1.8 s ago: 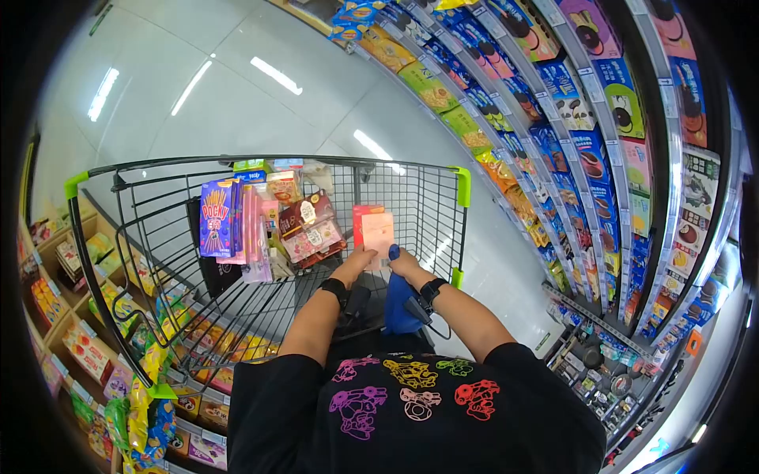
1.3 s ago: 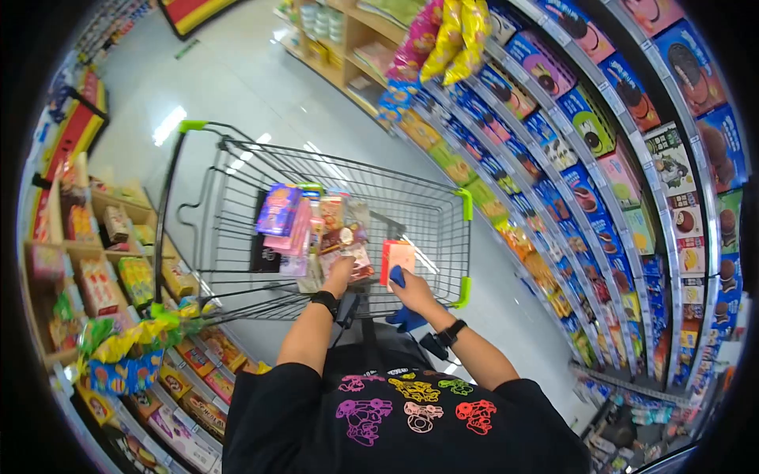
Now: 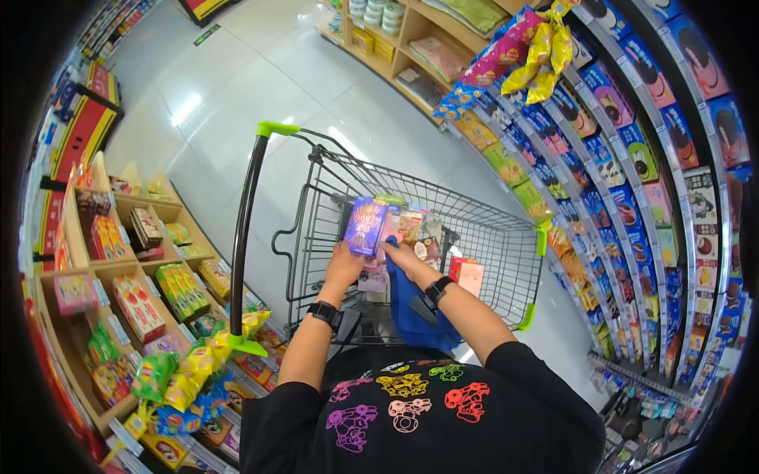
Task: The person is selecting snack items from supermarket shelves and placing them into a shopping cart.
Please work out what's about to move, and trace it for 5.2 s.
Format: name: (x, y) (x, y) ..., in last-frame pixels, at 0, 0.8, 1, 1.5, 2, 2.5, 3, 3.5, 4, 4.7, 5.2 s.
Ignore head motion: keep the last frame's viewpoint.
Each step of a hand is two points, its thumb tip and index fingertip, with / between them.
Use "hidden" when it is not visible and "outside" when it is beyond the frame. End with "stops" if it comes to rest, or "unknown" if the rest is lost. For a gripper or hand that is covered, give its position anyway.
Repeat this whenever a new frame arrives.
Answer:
blue cleaning cloth: (413, 306) (410, 273) (437, 317) (513, 399) (489, 466) outside outside outside outside outside outside
purple Pocky box: (365, 228) (378, 245) (398, 271) (474, 360) (458, 411) (420, 451) (417, 468) (447, 470) outside (453, 470) outside
left hand: (362, 257)/(345, 239) (381, 250)/(368, 244) (413, 283)/(386, 258) (497, 384)/(501, 364) (466, 467)/(468, 443) outside outside outside outside outside outside
right hand: (381, 245)/(383, 253) (393, 289)/(400, 273) (434, 314)/(439, 302) (514, 398)/(520, 391) (483, 470)/(491, 462) outside outside outside outside outside outside

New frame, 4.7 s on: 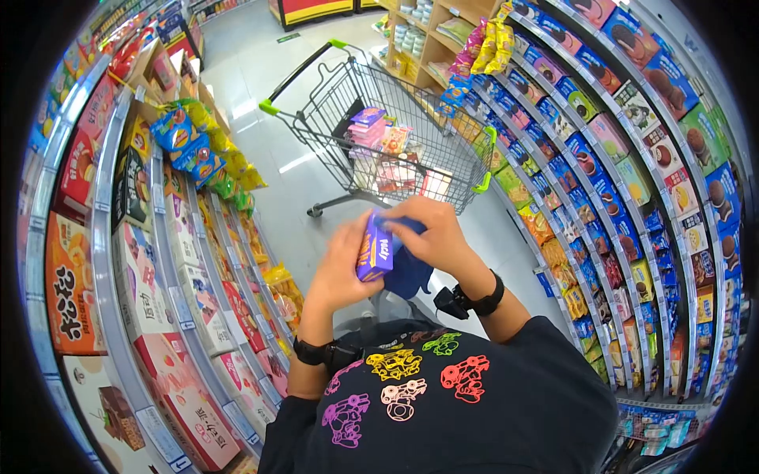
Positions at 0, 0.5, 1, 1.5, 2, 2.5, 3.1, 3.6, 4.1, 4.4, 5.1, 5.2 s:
blue cleaning cloth: (406, 263) (373, 259) (388, 269) (415, 253) (420, 231) (431, 203) (444, 126) (439, 146) (428, 171) (426, 122) (433, 156) (440, 156)
purple Pocky box: (375, 246) (353, 250) (338, 249) (334, 219) (360, 203) (358, 181) (407, 148) (410, 142) (410, 127) (399, 130) (418, 122) (426, 125)
left hand: (378, 273)/(368, 212) (348, 257)/(359, 227) (320, 243)/(332, 210) (304, 213)/(323, 186) (328, 197)/(354, 176) (330, 172)/(354, 148) (388, 122)/(406, 120) (395, 120)/(399, 115) (418, 80)/(401, 48) (477, 127)/(530, 61) (423, 87)/(414, 62) (412, 114)/(402, 99)
right hand: (391, 232)/(388, 222) (365, 254)/(367, 241) (378, 261)/(379, 251) (408, 248)/(410, 233) (411, 220)/(414, 206) (427, 171)/(433, 161) (432, 114)/(431, 103) (427, 116)/(424, 104) (422, 122)/(410, 119) (412, 125)/(403, 124) (430, 115)/(418, 118) (438, 116)/(427, 118)

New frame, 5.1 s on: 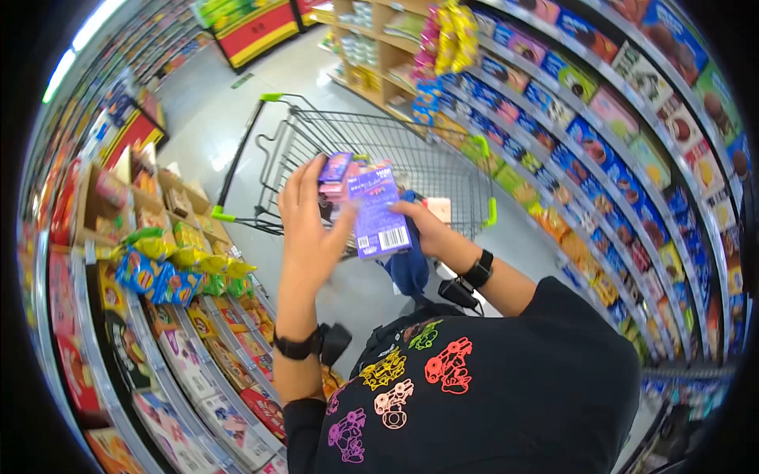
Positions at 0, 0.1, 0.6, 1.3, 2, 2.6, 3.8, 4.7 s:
blue cleaning cloth: (408, 263) (418, 254) (446, 234) (393, 194) (358, 178) (437, 145) (579, 440) (692, 341)
purple Pocky box: (378, 211) (392, 205) (430, 201) (439, 218) stops
purple Pocky box: (336, 167) (336, 167) (336, 167) (338, 164) (350, 173) (404, 154) (491, 413) (651, 326)
left hand: (355, 212)/(329, 169) (366, 208)/(349, 185) (426, 212)/(423, 208) (344, 159)/(324, 142) (347, 177)/(332, 154) (418, 154)/(391, 123) (556, 437)/(503, 444) (677, 351)/(669, 320)
right hand: (389, 206)/(376, 208) (402, 196)/(389, 199) (435, 199)/(432, 199) (358, 166)/(364, 174) (342, 163)/(344, 173) (426, 119)/(422, 122) (557, 444)/(556, 451) (690, 325)/(693, 320)

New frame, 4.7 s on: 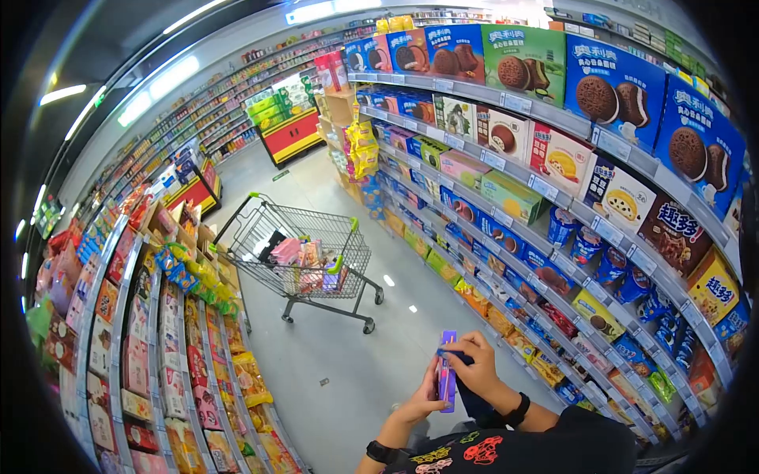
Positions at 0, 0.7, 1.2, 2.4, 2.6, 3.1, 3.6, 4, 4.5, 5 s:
blue cleaning cloth: (471, 391) (496, 322) (511, 294) (359, 299) (313, 319) (276, 294) (272, 245) (281, 233) (266, 248) (248, 258)
purple Pocky box: (447, 371) (470, 314) (493, 276) (338, 313) (297, 322) (273, 313) (263, 253) (271, 240) (251, 243) (243, 253)
left hand: (448, 403)/(435, 354) (461, 312)/(477, 303) (486, 274)/(501, 265) (335, 311)/(334, 297) (298, 319)/(296, 307) (280, 318)/(260, 303) (262, 264)/(252, 242) (267, 248)/(265, 228) (244, 249)/(252, 236) (229, 247)/(244, 242)
right hand: (447, 358)/(445, 348) (484, 312)/(488, 301) (499, 291)/(507, 285) (345, 303)/(348, 294) (309, 320)/(307, 310) (260, 289)/(263, 285) (261, 235)/(267, 234) (273, 221)/(278, 223) (260, 233)/(258, 238) (251, 243)/(253, 246)

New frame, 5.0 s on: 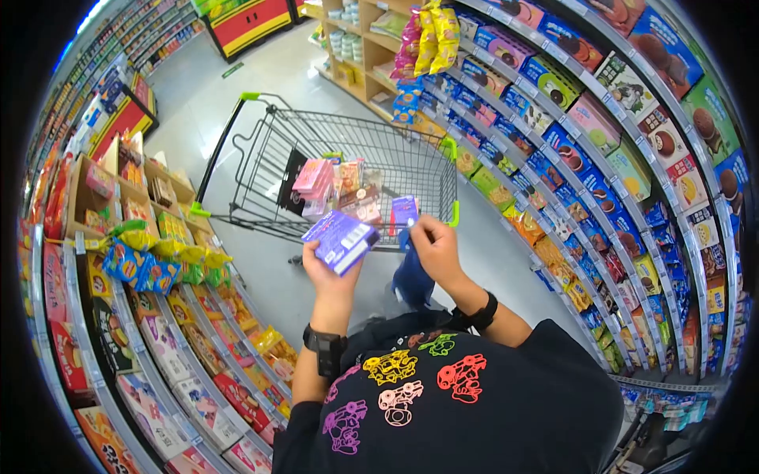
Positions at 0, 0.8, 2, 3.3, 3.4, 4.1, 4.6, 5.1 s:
blue cleaning cloth: (412, 273) (408, 254) (352, 203) (334, 192) (330, 207) (305, 427) (408, 438) (520, 384)
purple Pocky box: (340, 241) (369, 219) (408, 213) stops
pink Pocky box: (310, 177) (310, 177) (313, 176) (328, 205) (322, 213) (284, 380) (369, 389) (445, 340)
left hand: (316, 240)/(337, 215) (356, 210)/(373, 205) (315, 173)/(298, 161) (318, 228)/(310, 196) (313, 243)/(303, 210) (307, 431)/(289, 397) (415, 445)/(401, 412) (496, 394)/(482, 361)
right hand: (406, 234)/(412, 240) (394, 215)/(387, 219) (332, 180)/(340, 183) (324, 162)/(337, 156) (312, 180)/(324, 173) (308, 428)/(298, 421) (405, 429)/(392, 433) (522, 368)/(527, 374)

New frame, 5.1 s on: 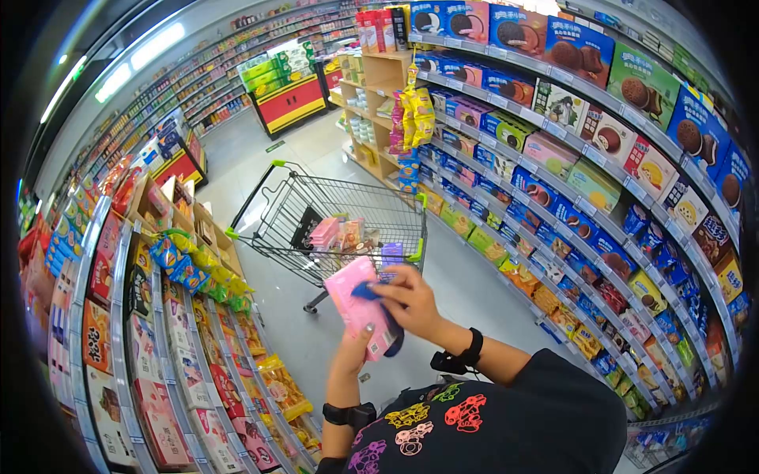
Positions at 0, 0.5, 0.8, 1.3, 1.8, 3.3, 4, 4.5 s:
blue cleaning cloth: (379, 308) (393, 320) (365, 332) (363, 297) (357, 305) (320, 346) (304, 367) (368, 256)
pink Pocky box: (362, 307) (326, 297) (331, 300) (316, 304) (319, 302) (272, 322) (269, 335) (328, 237)
left hand: (368, 323)/(369, 305) (307, 311)/(338, 289) (331, 317)/(341, 298) (312, 308)/(311, 297) (325, 304)/(317, 294) (282, 327)/(273, 320) (277, 328)/(268, 322) (326, 232)/(319, 229)
right hand: (387, 299)/(374, 289) (374, 335)/(357, 333) (370, 302)/(358, 292) (359, 297)/(349, 287) (352, 289)/(341, 278) (314, 321)/(304, 311) (294, 339)/(285, 336) (354, 233)/(344, 241)

